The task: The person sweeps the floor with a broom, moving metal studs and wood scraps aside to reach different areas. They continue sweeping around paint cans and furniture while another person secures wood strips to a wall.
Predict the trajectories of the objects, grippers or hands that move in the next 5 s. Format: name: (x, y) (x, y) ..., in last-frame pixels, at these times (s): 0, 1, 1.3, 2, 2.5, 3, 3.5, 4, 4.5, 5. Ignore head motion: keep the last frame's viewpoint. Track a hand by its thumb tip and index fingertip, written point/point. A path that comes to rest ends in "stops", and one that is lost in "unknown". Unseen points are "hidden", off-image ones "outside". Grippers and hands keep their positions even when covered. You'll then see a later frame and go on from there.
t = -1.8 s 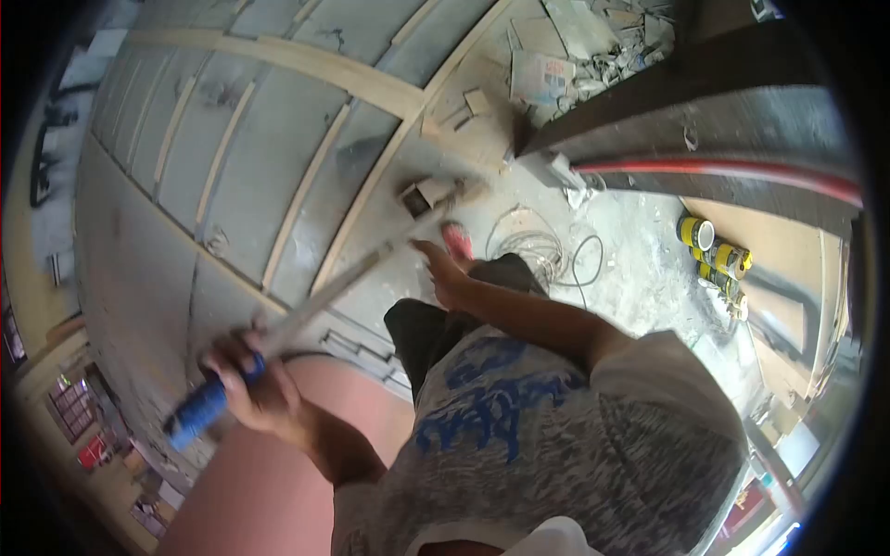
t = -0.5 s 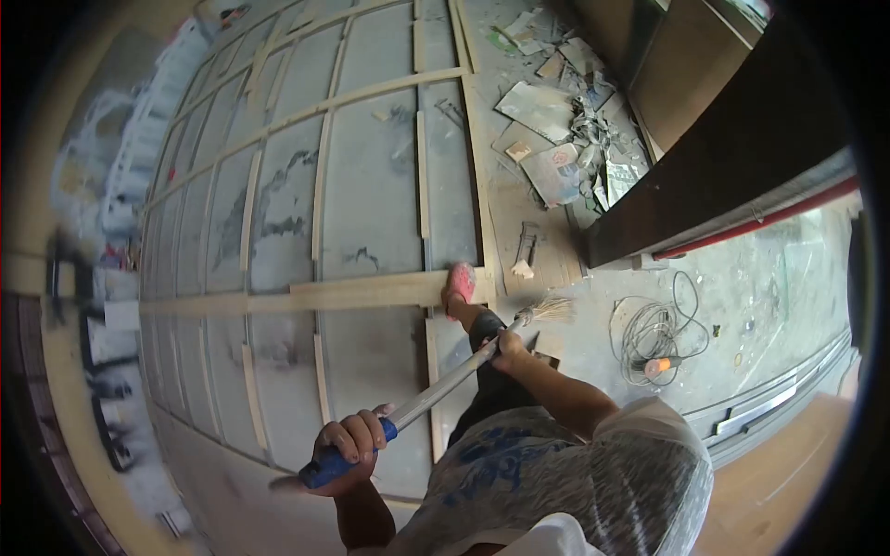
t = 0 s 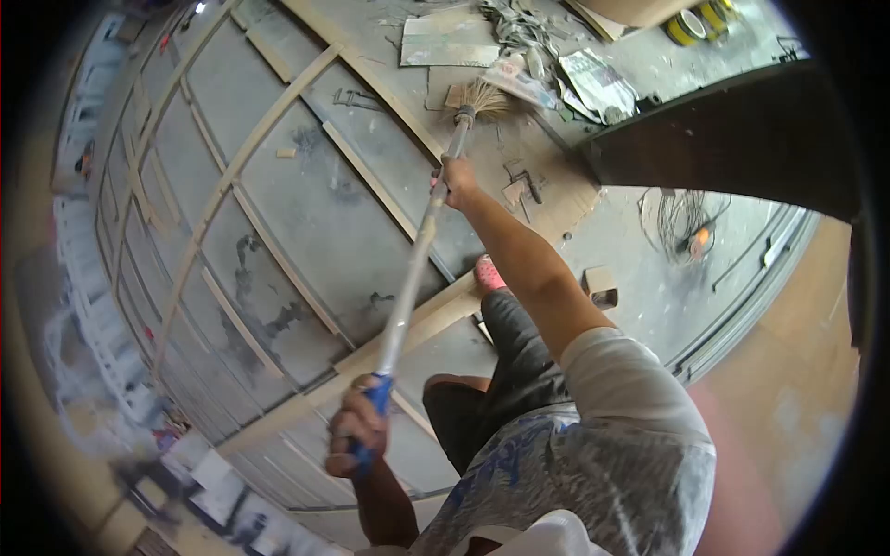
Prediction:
broom with blue-grip metal handle: (421, 250) (284, 230) (345, 298) (324, 118) (363, 68) (391, 101) (427, 107) (400, 97) (324, 53) (284, 57)
flat brown cardboard sheet: (535, 188) (535, 188) (535, 188) (535, 188) (535, 188) (535, 188) (535, 188) (522, 185) (523, 30) (440, 6)
metal caulking gun: (521, 188) (521, 188) (521, 188) (521, 188) (521, 188) (504, 148) (571, 286) (577, 281) stops
left hand: (340, 462)/(365, 448) (161, 326)/(182, 311) (236, 305)/(249, 314) (204, 285)/(198, 278) (356, 155)/(357, 159) (398, 164)/(401, 168) (415, 162)/(416, 166) (407, 162)/(408, 165) (317, 121)/(316, 126) (229, 197)/(218, 198)
right hand: (441, 160)/(443, 163) (330, 194)/(358, 191) (410, 267)/(415, 267) (305, 133)/(338, 127) (484, 158)/(493, 162) (504, 144)/(512, 153) (557, 264)/(559, 280) (529, 205)/(530, 207) outside (340, 46)/(352, 65)

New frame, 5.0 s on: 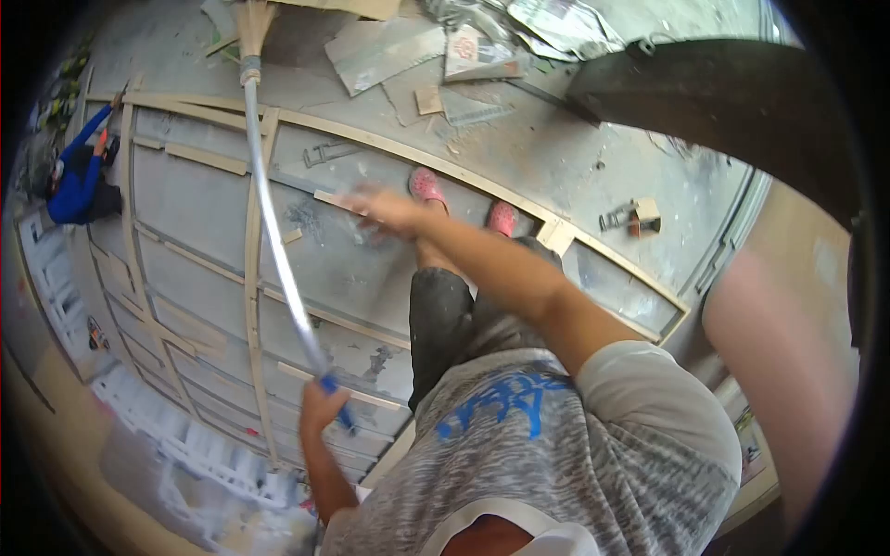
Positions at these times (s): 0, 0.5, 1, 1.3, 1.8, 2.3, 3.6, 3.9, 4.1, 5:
broom with blue-grip metal handle: (268, 215) (462, 326) (217, 170) (260, 252) (293, 150) (314, 219) hidden hidden (321, 67) (449, 45)
left hand: (350, 392)/(340, 396) (344, 482)/(342, 456) (118, 397)/(107, 334) (101, 476)/(91, 438) (183, 311)/(184, 267) (185, 400)/(184, 338) (342, 326)/(318, 308) (510, 374)/(521, 377) (597, 320)/(599, 318) (432, 315)/(432, 312)
right hand: (341, 189)/(354, 182) (465, 280)/(463, 285) (263, 107)/(278, 111) (273, 218)/(279, 227) (356, 89)/(360, 91) (399, 136)/(406, 132) (365, 108)/(372, 106) (336, 94)/(343, 89) (349, 64)/(354, 62) (555, 83)/(525, 56)

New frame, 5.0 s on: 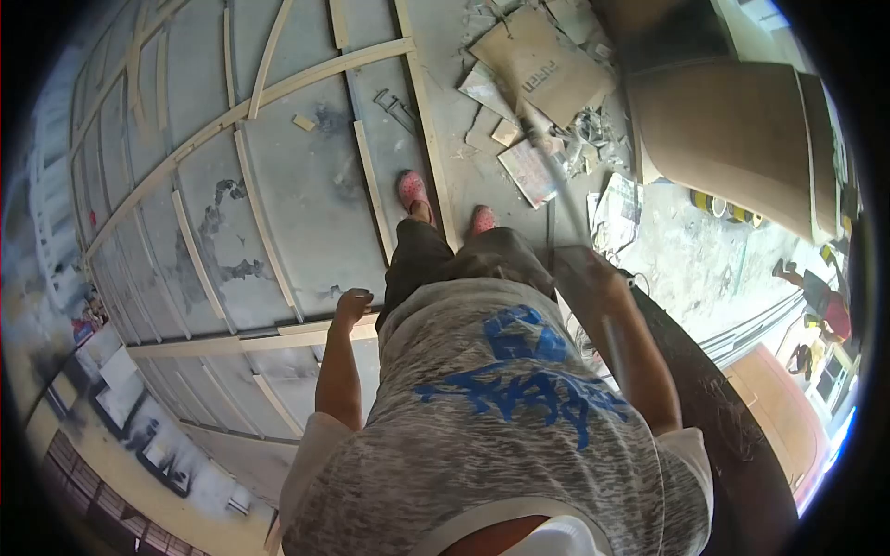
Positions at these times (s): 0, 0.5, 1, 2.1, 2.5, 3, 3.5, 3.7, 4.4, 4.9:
broom with blue-grip metal handle: (563, 195) (521, 239) (551, 251) outside outside outside hidden hidden hidden hidden
left hand: (367, 292)/(366, 289) (299, 246)/(303, 246) (313, 219)/(312, 223) (381, 33)/(366, 45) outside outside unknown
right hand: (577, 267)/(582, 242) (541, 293)/(541, 283) (591, 311)/(600, 282) outside outside outside unknown

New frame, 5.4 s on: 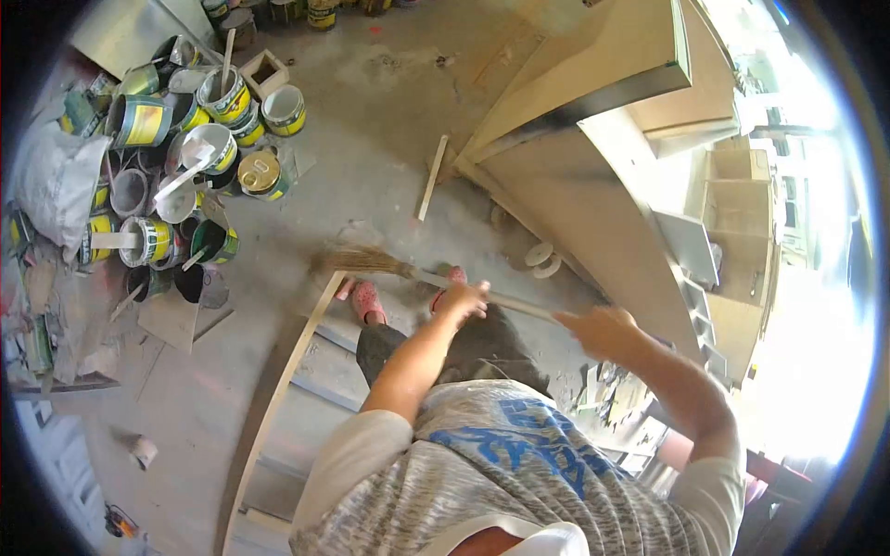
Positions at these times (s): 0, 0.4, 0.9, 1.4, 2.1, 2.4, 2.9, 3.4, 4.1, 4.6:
broom with blue-grip metal handle: (501, 300) (565, 377) (560, 381) (512, 369) (539, 38) outside (591, 41) (533, 94) (614, 12) outside
long thin plywood strip: (498, 67) (498, 67) (498, 67) (498, 67) (498, 67) (498, 67) (498, 67) (489, 45) outside hidden
left hand: (487, 283)/(482, 297) (569, 380)/(555, 368) (550, 371)/(540, 375) (455, 333)/(453, 330) (490, 79)/(482, 39) outside (470, 15)/(461, 14) (479, 64)/(467, 58) outside unknown
right hand: (578, 336)/(558, 316) (646, 467)/(643, 443) (607, 454)/(599, 430) (556, 506)/(555, 494) (534, 48)/(526, 56) outside (641, 48)/(642, 61) (584, 86)/(587, 97) (623, 12)/(622, 19) outside

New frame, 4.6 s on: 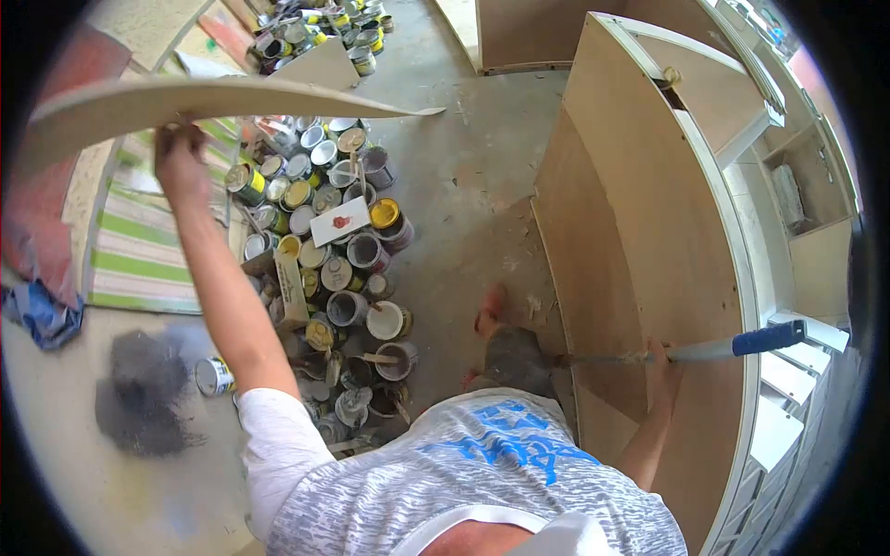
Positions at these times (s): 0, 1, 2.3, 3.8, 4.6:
broom with blue-grip metal handle: (647, 356) (555, 20) outside (565, 56) (566, 42)
long thin plywood strip: (222, 100) outside outside (615, 2) (598, 15)
left hand: (187, 117)/(180, 104) outside outside outside (534, 13)/(538, 20)
right hand: (655, 335)/(653, 338) (530, 26)/(535, 25) outside (568, 53)/(570, 62) (580, 55)/(584, 67)

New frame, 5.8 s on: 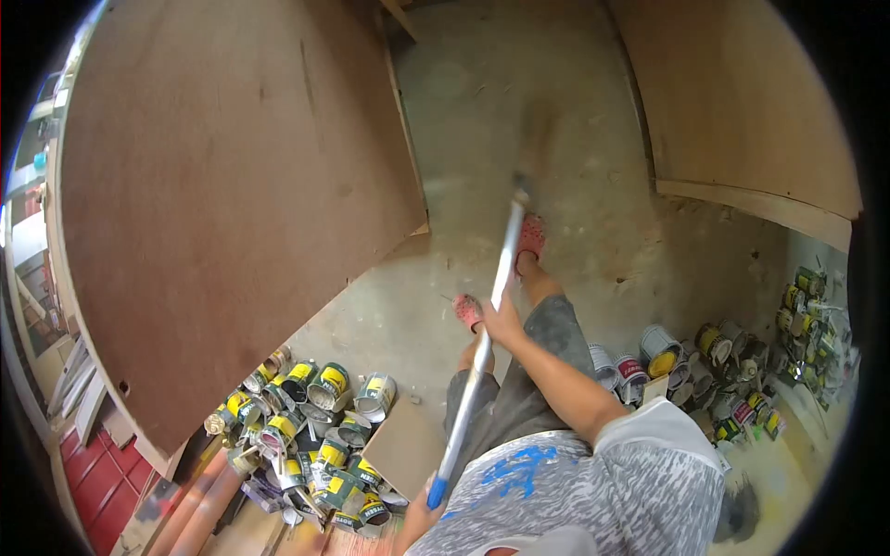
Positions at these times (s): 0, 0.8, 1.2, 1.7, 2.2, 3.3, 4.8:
broom with blue-grip metal handle: (498, 299) (525, 120) (563, 220) (544, 232) (408, 492) (447, 479) (545, 455)
left hand: (448, 493)/(432, 468) (509, 241)/(491, 208) (457, 360)/(460, 320) (461, 357)/(462, 316) outside outside (560, 462)/(576, 467)
right hand: (481, 287)/(502, 266) (523, 94)/(527, 89) (563, 200)/(576, 197) (539, 218)/(558, 208) (447, 406)/(456, 400) (450, 436)/(481, 409) outside

